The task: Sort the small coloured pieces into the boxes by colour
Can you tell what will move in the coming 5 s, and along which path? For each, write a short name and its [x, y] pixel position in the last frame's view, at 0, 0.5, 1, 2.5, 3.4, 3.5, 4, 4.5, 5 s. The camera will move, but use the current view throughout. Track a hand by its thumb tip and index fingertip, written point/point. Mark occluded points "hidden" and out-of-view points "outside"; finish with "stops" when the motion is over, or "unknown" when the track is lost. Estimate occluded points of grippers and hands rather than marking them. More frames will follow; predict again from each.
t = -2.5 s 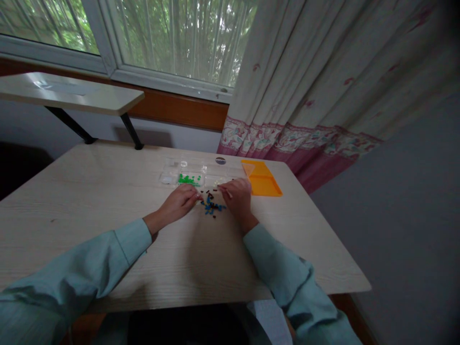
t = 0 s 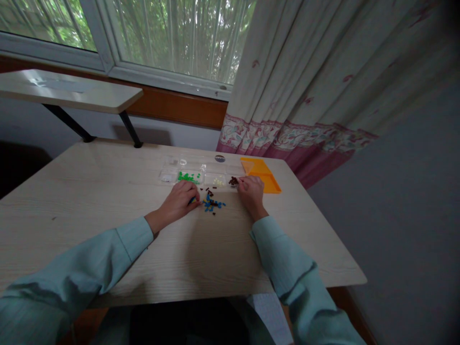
small dark brown piece: [198, 199] [199, 195] [200, 195] [240, 180] hidden hidden hidden hidden hidden
left hand: [201, 203]/[198, 201] [200, 195]/[196, 198] [199, 193]/[198, 197] [198, 196]/[198, 189] [196, 196]/[194, 192] [196, 195]/[194, 193] [196, 195]/[196, 194] [198, 196]/[197, 195] [198, 190]/[196, 192]
right hand: [240, 180]/[238, 181] [236, 181]/[234, 182] [202, 201]/[198, 197] [244, 179]/[242, 180] [241, 180]/[239, 181] [241, 180]/[239, 181] [240, 180]/[238, 182] [238, 180]/[237, 182] [207, 197]/[205, 192]

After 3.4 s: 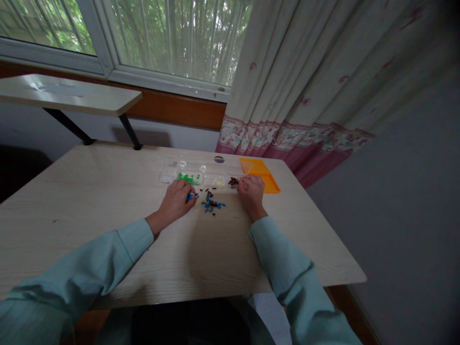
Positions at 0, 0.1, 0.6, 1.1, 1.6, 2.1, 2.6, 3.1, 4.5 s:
small dark brown piece: hidden hidden hidden [198, 195] [198, 191] [200, 194] [218, 184] [240, 181] hidden
right hand: [240, 180]/[238, 181] [240, 180]/[238, 181] [239, 181]/[238, 182] [238, 180]/[236, 182] [206, 197]/[205, 193] [202, 198]/[201, 196] [220, 186]/[219, 186] [242, 179]/[239, 181] [224, 185]/[223, 185]

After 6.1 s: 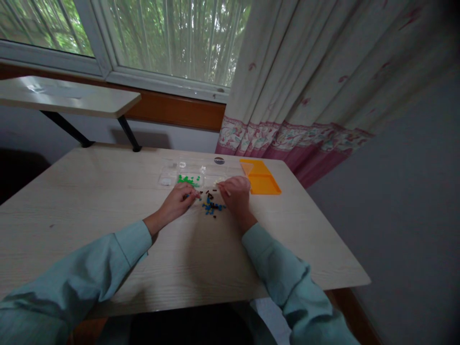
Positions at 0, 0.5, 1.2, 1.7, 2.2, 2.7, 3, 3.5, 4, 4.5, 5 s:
small dark brown piece: [217, 185] [236, 180] hidden hidden hidden hidden hidden hidden hidden hidden hidden
small dark brown piece: hidden hidden hidden hidden [213, 197] [212, 196] [210, 189] [207, 191] [237, 180] hidden hidden
left hand: [198, 194]/[199, 198] [198, 193]/[199, 198] [205, 197]/[211, 195] [211, 196]/[211, 196] [213, 197]/[211, 197] [212, 194]/[210, 195] [209, 188]/[208, 190] [205, 190]/[204, 192] [198, 186]/[198, 188] [202, 195]/[203, 191] [203, 196]/[200, 192]
right hand: [219, 187]/[219, 188] [238, 180]/[236, 180] [236, 180]/[233, 181] [233, 180]/[231, 182] [233, 181]/[231, 183] [231, 181]/[229, 183] [222, 186]/[221, 186] [208, 194]/[206, 193] [238, 180]/[238, 180] [239, 181]/[237, 182] [236, 181]/[233, 181]

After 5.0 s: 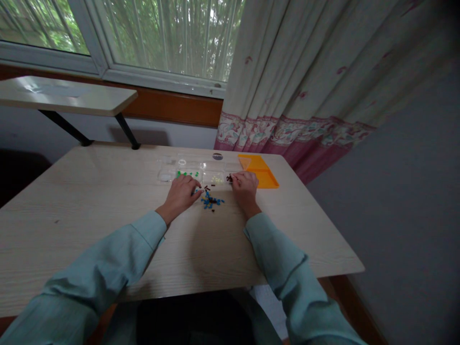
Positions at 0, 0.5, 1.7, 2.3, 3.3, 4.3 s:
small dark brown piece: [202, 189] [203, 190] [203, 187] [203, 188] [234, 176] hidden
left hand: [202, 191]/[200, 188] [202, 191]/[200, 190] [202, 187]/[201, 190] [203, 188]/[203, 192] [203, 188]/[203, 192] [212, 202]/[211, 198]
right hand: [235, 176]/[232, 177] [233, 177]/[231, 177] [206, 192]/[204, 188] [208, 192]/[205, 192] [237, 177]/[235, 177] [236, 176]/[233, 176]

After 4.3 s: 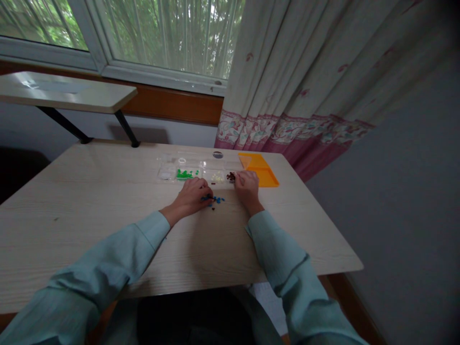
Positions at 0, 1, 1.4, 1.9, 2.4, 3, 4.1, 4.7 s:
small dark brown piece: hidden hidden [208, 189] [205, 182] [206, 186] [226, 175] hidden hidden
left hand: [212, 201]/[211, 196] [210, 198]/[207, 196] [208, 194]/[207, 192] [205, 184]/[204, 185] [206, 185]/[203, 181] [202, 182]/[202, 180] [199, 189]/[206, 184] [200, 190]/[205, 191]
right hand: [236, 175]/[233, 175] [235, 175]/[232, 175] [233, 175]/[230, 176] [212, 187]/[208, 181] [207, 192]/[206, 187] [226, 177]/[228, 179] [239, 174]/[237, 175] [239, 174]/[237, 176]

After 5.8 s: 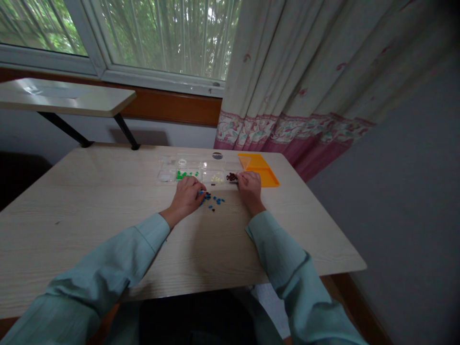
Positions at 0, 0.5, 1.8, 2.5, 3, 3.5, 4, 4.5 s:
small dark brown piece: [205, 192] [206, 192] [209, 191] [236, 176] hidden hidden hidden hidden
right hand: [239, 174]/[236, 176] [239, 174]/[236, 177] [211, 192]/[210, 192] [238, 174]/[237, 177] [238, 174]/[235, 175] [237, 174]/[234, 176] [232, 176]/[229, 178] [208, 192]/[207, 190]

